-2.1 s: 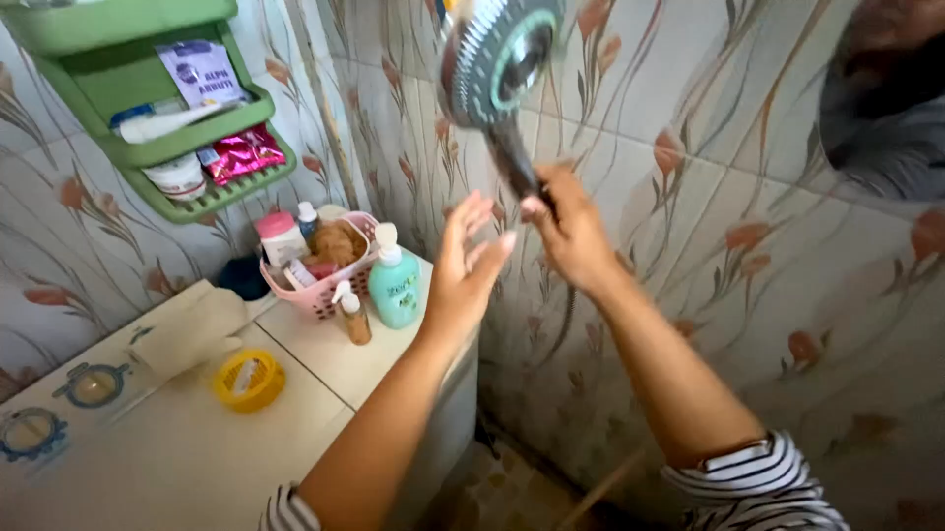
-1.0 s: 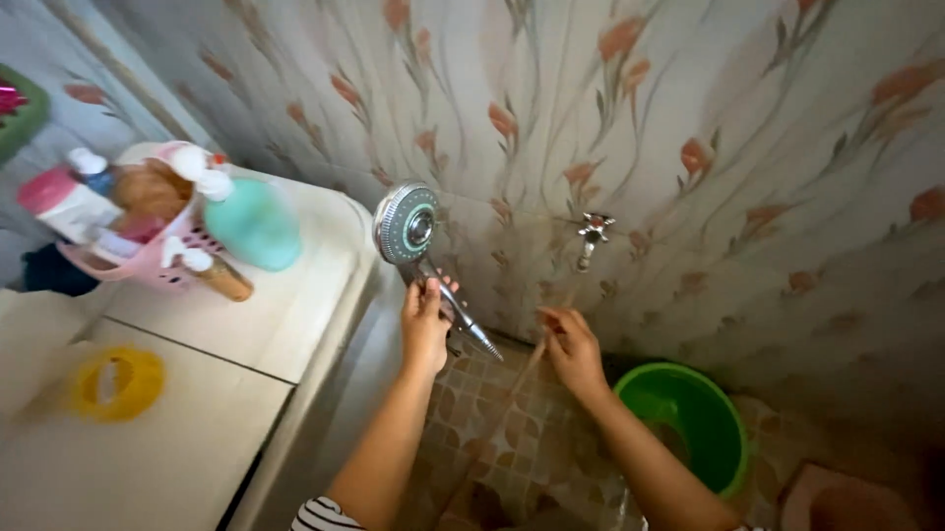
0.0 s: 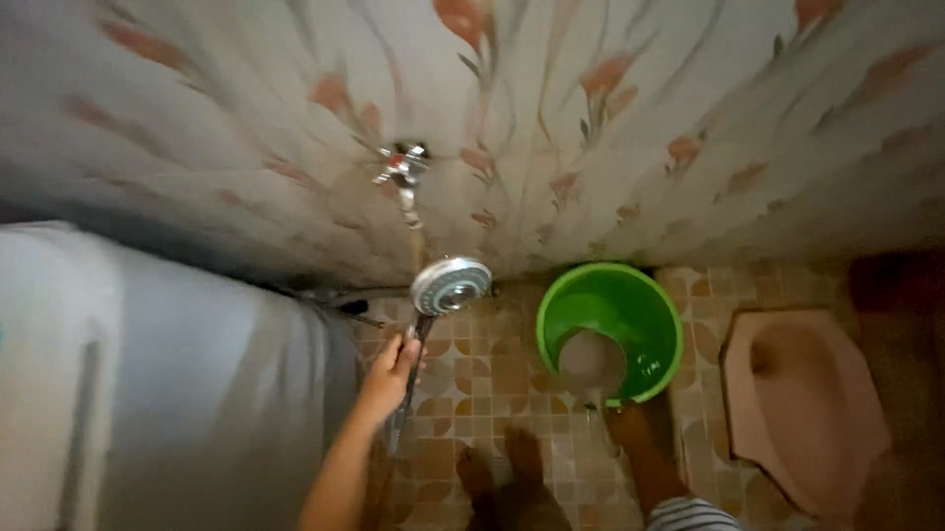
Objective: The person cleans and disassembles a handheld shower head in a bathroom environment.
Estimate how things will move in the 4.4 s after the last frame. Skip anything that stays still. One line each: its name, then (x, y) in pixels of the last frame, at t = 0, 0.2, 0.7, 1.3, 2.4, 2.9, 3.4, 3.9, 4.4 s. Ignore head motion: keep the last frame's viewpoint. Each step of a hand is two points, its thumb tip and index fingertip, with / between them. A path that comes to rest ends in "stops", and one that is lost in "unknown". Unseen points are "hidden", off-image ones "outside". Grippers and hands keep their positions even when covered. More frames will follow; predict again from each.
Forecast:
chrome handheld shower head: (440, 301) (475, 304) (495, 287) (483, 300) (470, 334) (479, 330) (477, 349) (511, 324) (360, 302)
beige plastic water dipper: (592, 366) (591, 353) (608, 352) (603, 316) (551, 323) (551, 330) (543, 327) (623, 278) (612, 242)
left hand: (414, 343)/(422, 345) (443, 341)/(446, 354) (470, 324)/(476, 340) (461, 332)/(466, 354) (456, 357)/(456, 380) (471, 352)/(464, 349) (490, 351)/(473, 351) (489, 357)/(472, 338) (341, 378)/(324, 348)
right hand: (605, 392)/(610, 385) (604, 388)/(608, 383) (590, 390)/(592, 389) (589, 367)/(598, 364) (574, 391)/(579, 400) (586, 406)/(589, 397) (585, 416)/(581, 409) (652, 379)/(660, 395) (704, 388)/(751, 438)

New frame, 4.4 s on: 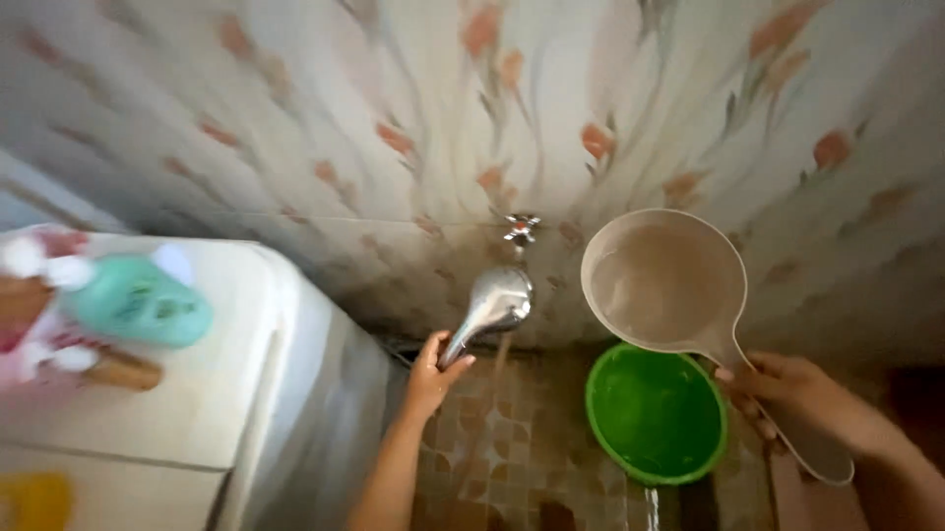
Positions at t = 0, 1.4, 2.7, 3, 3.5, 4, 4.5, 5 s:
chrome handheld shower head: (489, 311) (343, 261) (351, 262) (371, 258) (354, 268) (336, 287) (343, 339) (366, 354)
beige plastic water dipper: (667, 283) (255, 214) (241, 208) (234, 182) (286, 214) (698, 371) (652, 410) (625, 419)
left hand: (471, 358)/(458, 339) (341, 293)/(357, 297) (340, 291)/(332, 283) (352, 295)/(343, 285) (349, 297)/(335, 284) (346, 314)/(324, 300) (356, 366)/(335, 354) (378, 380)/(355, 371)
right hand: (718, 367)/(745, 399) (395, 245)/(431, 259) (367, 265)/(396, 247) (371, 250)/(398, 227) (425, 317)/(432, 280) (656, 429)/(662, 430) (666, 409)/(668, 407) (633, 405)/(632, 401)

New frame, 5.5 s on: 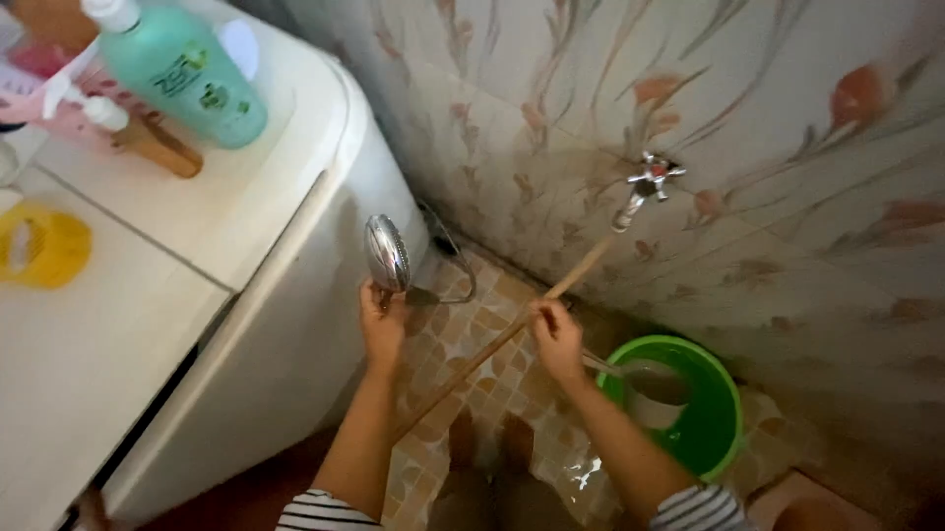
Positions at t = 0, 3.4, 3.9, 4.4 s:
small black scrub brush: (444, 246) (444, 246) (444, 248) (462, 272)
right hand: (535, 314)/(533, 308) (451, 243)/(449, 230) (458, 253)/(463, 242) (475, 279)/(483, 262)

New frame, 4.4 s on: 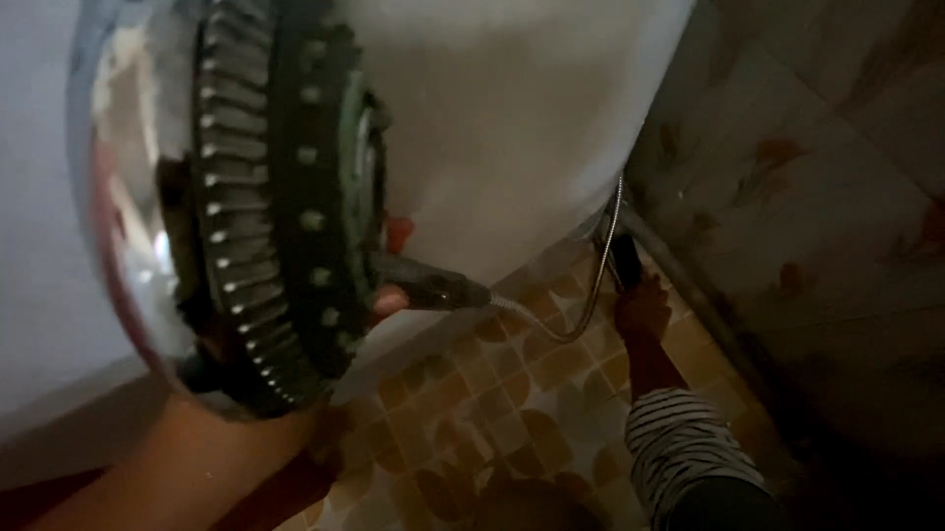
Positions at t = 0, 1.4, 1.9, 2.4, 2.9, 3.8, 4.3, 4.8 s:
chrome handheld shower head: hidden (508, 264) (509, 227) (552, 197) (609, 129) hidden hidden hidden
small black scrub brush: (625, 263) (644, 329) (651, 340) (665, 325) (797, 269) hidden hidden hidden
right hand: (620, 290)/(646, 271) (640, 354)/(675, 334) (651, 347)/(676, 360) (664, 330)/(667, 342) (789, 284)/(813, 295) unknown

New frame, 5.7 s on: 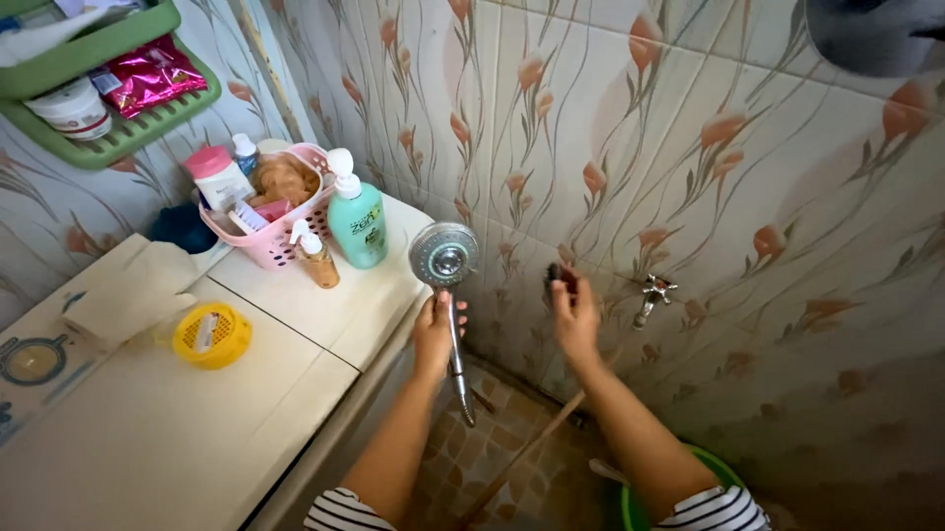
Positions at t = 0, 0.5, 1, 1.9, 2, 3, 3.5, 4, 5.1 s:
chrome handheld shower head: (444, 271) (461, 270) (468, 270) (465, 277) (469, 276) (454, 278) (478, 283) (480, 276) (476, 274)
small black scrub brush: (555, 285) (483, 292) (487, 293) (489, 296) (487, 303) (519, 290) (515, 255) (517, 252) (503, 257)
left hand: (442, 294)/(454, 296) (460, 303)/(470, 306) (464, 303)/(473, 304) (462, 308)/(469, 309) (464, 310)/(472, 308) (457, 306)/(457, 307) (475, 318)/(465, 297) (477, 311)/(467, 292) (473, 309)/(459, 292)
right hand: (561, 283)/(559, 276) (476, 307)/(474, 275) (477, 311)/(468, 283) (485, 311)/(479, 282) (482, 326)/(468, 300) (508, 296)/(533, 264) (531, 239)/(532, 233) (529, 239)/(527, 236) (518, 238)/(514, 238)

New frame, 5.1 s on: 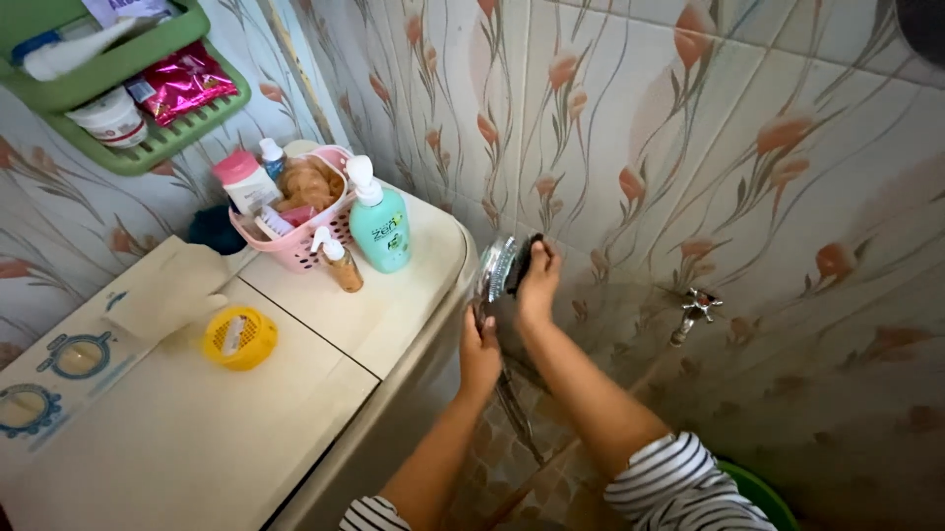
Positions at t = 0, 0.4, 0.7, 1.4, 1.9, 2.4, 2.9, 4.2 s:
chrome handheld shower head: (493, 280) (492, 274) (493, 274) (510, 287) (509, 282) (509, 284) (503, 285) (521, 305)
small black scrub brush: (523, 263) (523, 258) (516, 287) (554, 267) (550, 269) (550, 261) (532, 259) (517, 293)
left hand: (490, 316)/(476, 298) (491, 313)/(478, 296) (488, 313)/(473, 296) (500, 322)/(483, 302) (504, 324)/(487, 304) (501, 328)/(482, 308) (500, 328)/(479, 308) (503, 343)/(497, 324)
right hand: (537, 244)/(534, 243) (539, 243)/(536, 242) (541, 265)/(535, 260) (540, 281)/(541, 248) (542, 289)/(541, 256) (539, 278)/(543, 245) (521, 277)/(525, 244) (510, 310)/(505, 280)

